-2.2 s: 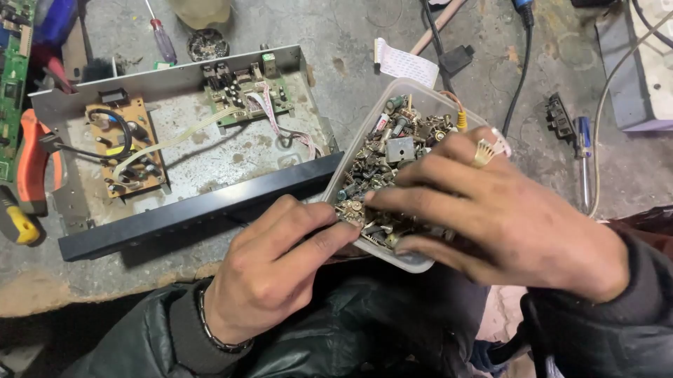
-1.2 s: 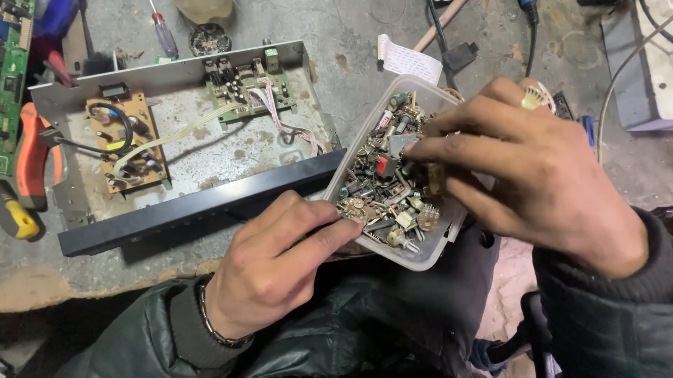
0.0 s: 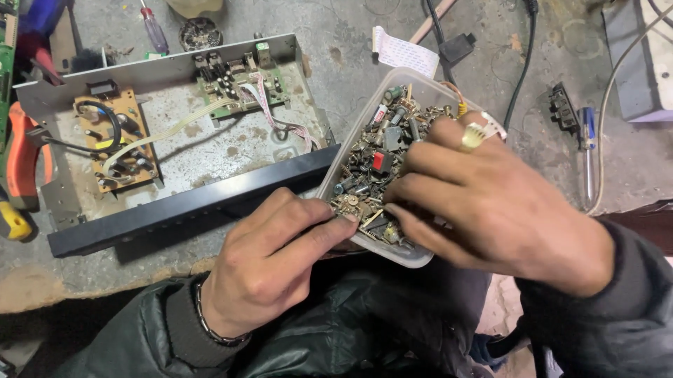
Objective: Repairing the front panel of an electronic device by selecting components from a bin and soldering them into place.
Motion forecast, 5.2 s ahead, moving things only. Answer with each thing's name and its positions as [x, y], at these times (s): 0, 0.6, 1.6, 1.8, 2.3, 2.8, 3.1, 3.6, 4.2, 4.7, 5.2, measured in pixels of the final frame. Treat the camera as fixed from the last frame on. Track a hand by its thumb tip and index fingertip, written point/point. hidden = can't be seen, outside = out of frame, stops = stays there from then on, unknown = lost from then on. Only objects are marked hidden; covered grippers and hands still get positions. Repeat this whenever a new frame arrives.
long thin screw: hidden hidden [401, 199] [416, 200] [433, 213] [457, 296] [435, 322] [364, 130] [332, 46] [327, 43] [320, 40]
left hand: [322, 234]/[347, 220] [321, 231]/[340, 220] [322, 234]/[342, 220] [324, 241]/[344, 227] [416, 221]/[400, 211] [439, 313]/[452, 282] [433, 348]/[422, 307] [348, 11]/[347, 11] [315, 28]/[320, 36] [313, 28]/[315, 22] [342, 247]/[342, 225]
right hand: [388, 219]/[397, 203] [394, 206]/[405, 192] [413, 207]/[427, 197] [436, 208]/[444, 195] [442, 209]/[457, 200] [479, 294]/[482, 273] [466, 347]/[453, 323] [424, 196]/[429, 192] [419, 197]/[417, 190] [430, 187]/[429, 184] [481, 164]/[457, 167]

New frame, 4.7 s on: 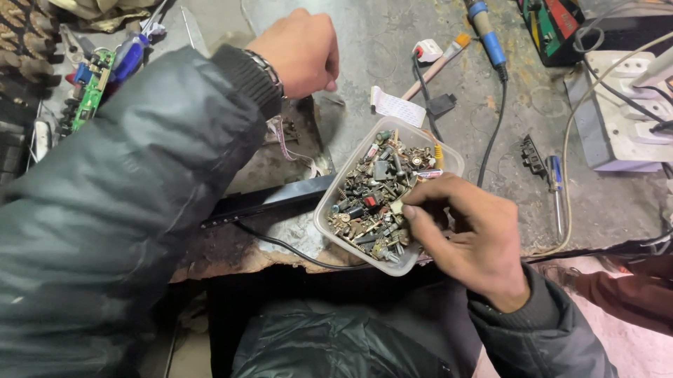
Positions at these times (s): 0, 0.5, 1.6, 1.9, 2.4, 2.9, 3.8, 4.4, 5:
left hand: [326, 86]/[328, 82] [333, 245]/[334, 229] [316, 238]/[328, 221] [318, 240]/[326, 220] [318, 235]/[328, 219] [318, 232]/[328, 218] [320, 232]/[330, 218] stops
right hand: [409, 207]/[408, 205] [448, 190]/[428, 191] [390, 214]/[343, 178] [401, 233]/[383, 214] [382, 203]/[370, 166] [404, 199]/[394, 200] [415, 227]/[401, 239] [416, 221]/[395, 216] [444, 172]/[444, 163]

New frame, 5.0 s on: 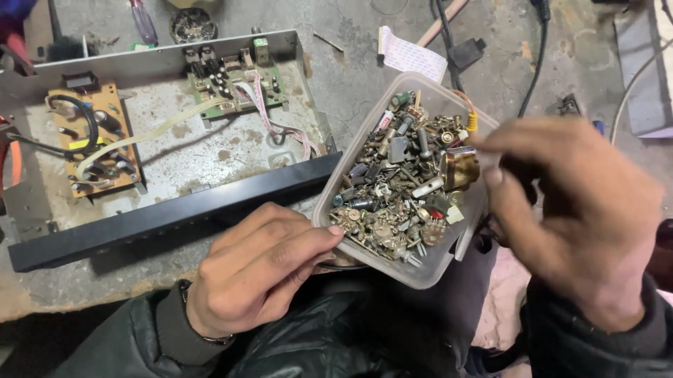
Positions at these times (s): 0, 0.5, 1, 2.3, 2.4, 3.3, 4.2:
right hand: [490, 162]/[489, 149] [442, 238]/[415, 219] [424, 248]/[402, 221] [500, 173]/[472, 167] [520, 171]/[488, 172] [465, 157]/[443, 105] [447, 157]/[456, 119]

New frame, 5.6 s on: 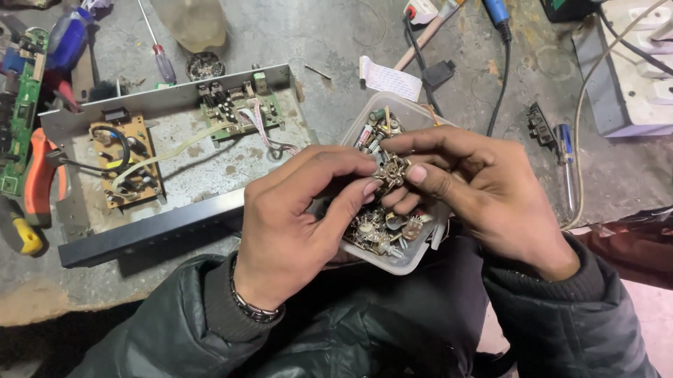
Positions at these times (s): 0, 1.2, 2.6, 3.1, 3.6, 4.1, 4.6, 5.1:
clear plastic tub of small parts: [391, 187] [391, 187] [391, 187] [391, 187] [383, 184] stops
left hand: [368, 180]/[371, 171] [362, 182]/[377, 159] [372, 252]/[408, 226] [314, 189]/[379, 161] [303, 241]/[346, 233] [288, 226]/[339, 213] [272, 229]/[317, 226] [285, 210]/[332, 182]
right hand: [407, 171]/[387, 145] [398, 175]/[403, 166] [504, 154]/[495, 140] [453, 224]/[408, 226] [442, 200]/[397, 174] [425, 202]/[387, 183] [465, 182]/[442, 177] [422, 223]/[385, 207]

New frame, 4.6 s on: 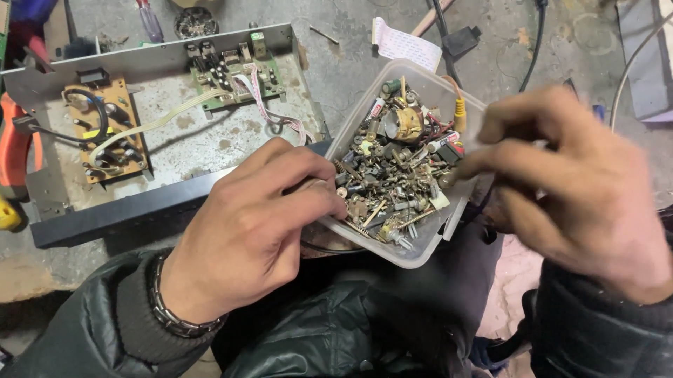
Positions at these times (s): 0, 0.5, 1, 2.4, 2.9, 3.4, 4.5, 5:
clear plastic tub of small parts: [397, 163] [402, 163] [416, 172] stops
long thin screw: [324, 35] [324, 35] [324, 35] [324, 35] [324, 35] hidden [442, 190] [428, 210]
tiny metal nut: hidden hidden hidden [372, 184] [387, 187] [401, 189] [465, 188] [436, 215]
left hand: [281, 215]/[332, 214] [296, 195]/[352, 165] [308, 192]/[326, 181] [362, 191]/[378, 176] [353, 145]/[377, 107] unknown
right hand: [502, 170]/[476, 163] [448, 214]/[407, 194] [421, 272]/[365, 221] [393, 199]/[384, 185] [418, 197]/[417, 196] [413, 196]/[406, 184] [465, 214]/[489, 196] [437, 224]/[461, 209]

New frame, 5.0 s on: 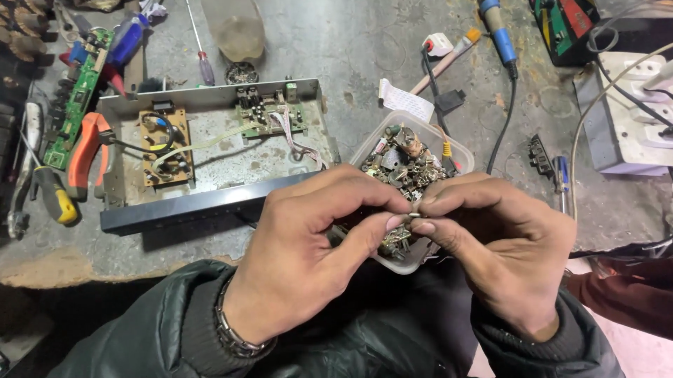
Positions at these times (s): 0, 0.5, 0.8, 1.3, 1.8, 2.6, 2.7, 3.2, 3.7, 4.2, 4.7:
clear plastic tub of small parts: [406, 186] [406, 186] [406, 186] [406, 186] [406, 186] [406, 186] [406, 186] [397, 189] [403, 190] [453, 155] [392, 11]
long thin screw: [412, 215] [411, 216] [411, 214] [417, 215] [416, 221] [329, 218] [313, 220] hidden hidden hidden hidden
left hand: [395, 215]/[403, 209] [393, 220]/[394, 191] [393, 217]/[397, 190] [399, 220]/[400, 191] [403, 222]/[403, 196] [319, 226]/[314, 206] [302, 229]/[298, 213] [314, 235]/[324, 213] [313, 249]/[330, 228] [314, 250]/[333, 228] [318, 244]/[332, 225]
right hand: [418, 223]/[435, 211] [423, 222]/[423, 215] [434, 213]/[421, 214] [430, 220]/[429, 217] [431, 219]/[433, 225] [419, 276]/[425, 234] [406, 293]/[406, 244] [476, 198]/[476, 180] [445, 211]/[433, 205] [495, 190]/[484, 159] [443, 38]/[436, 33]

